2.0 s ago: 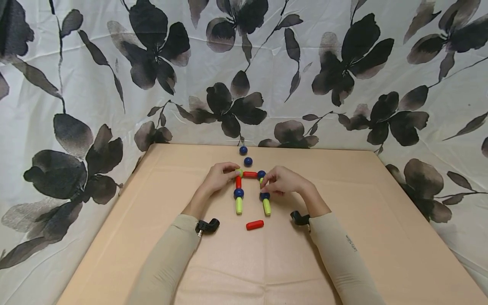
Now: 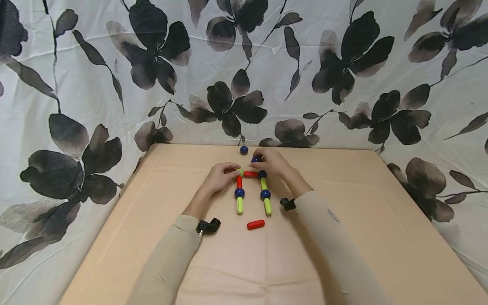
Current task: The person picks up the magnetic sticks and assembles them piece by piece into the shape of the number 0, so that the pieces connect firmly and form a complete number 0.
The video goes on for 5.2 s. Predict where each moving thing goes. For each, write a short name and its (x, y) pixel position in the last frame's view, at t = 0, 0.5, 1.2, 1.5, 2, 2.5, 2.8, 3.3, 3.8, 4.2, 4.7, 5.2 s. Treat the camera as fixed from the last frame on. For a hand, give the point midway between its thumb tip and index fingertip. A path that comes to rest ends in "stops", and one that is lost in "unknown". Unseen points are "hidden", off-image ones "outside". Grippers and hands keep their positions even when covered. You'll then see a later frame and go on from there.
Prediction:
blue magnetic ball: (256, 160) (265, 193) (267, 218) stops
blue magnetic ball: (244, 150) (244, 150) (244, 150) (244, 150) (244, 150) (244, 150) (244, 150) (247, 151) (250, 150) (247, 156) (243, 164) (238, 173)
left hand: (239, 170) (239, 170) (239, 170) (239, 170) (239, 170) (236, 161) (240, 149) (244, 151) (254, 154) (250, 159) (241, 151) (240, 176)
right hand: (250, 163) (261, 195) (263, 222) (264, 222) (256, 193) stops

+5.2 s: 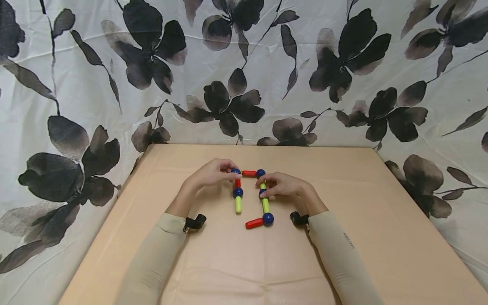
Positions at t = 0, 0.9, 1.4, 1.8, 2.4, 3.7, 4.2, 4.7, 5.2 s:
blue magnetic ball: (236, 173) (237, 216) (239, 216) (240, 217) hidden (236, 219) stops
left hand: (238, 176) (242, 219) (241, 220) (239, 213) (250, 225) (249, 224) (250, 213) (238, 183) (240, 193)

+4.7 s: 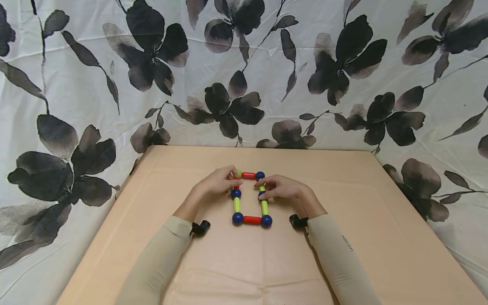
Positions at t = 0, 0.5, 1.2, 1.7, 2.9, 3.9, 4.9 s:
left hand: (238, 183) (241, 194) (244, 191) (245, 193) (243, 193) (244, 187) (244, 189)

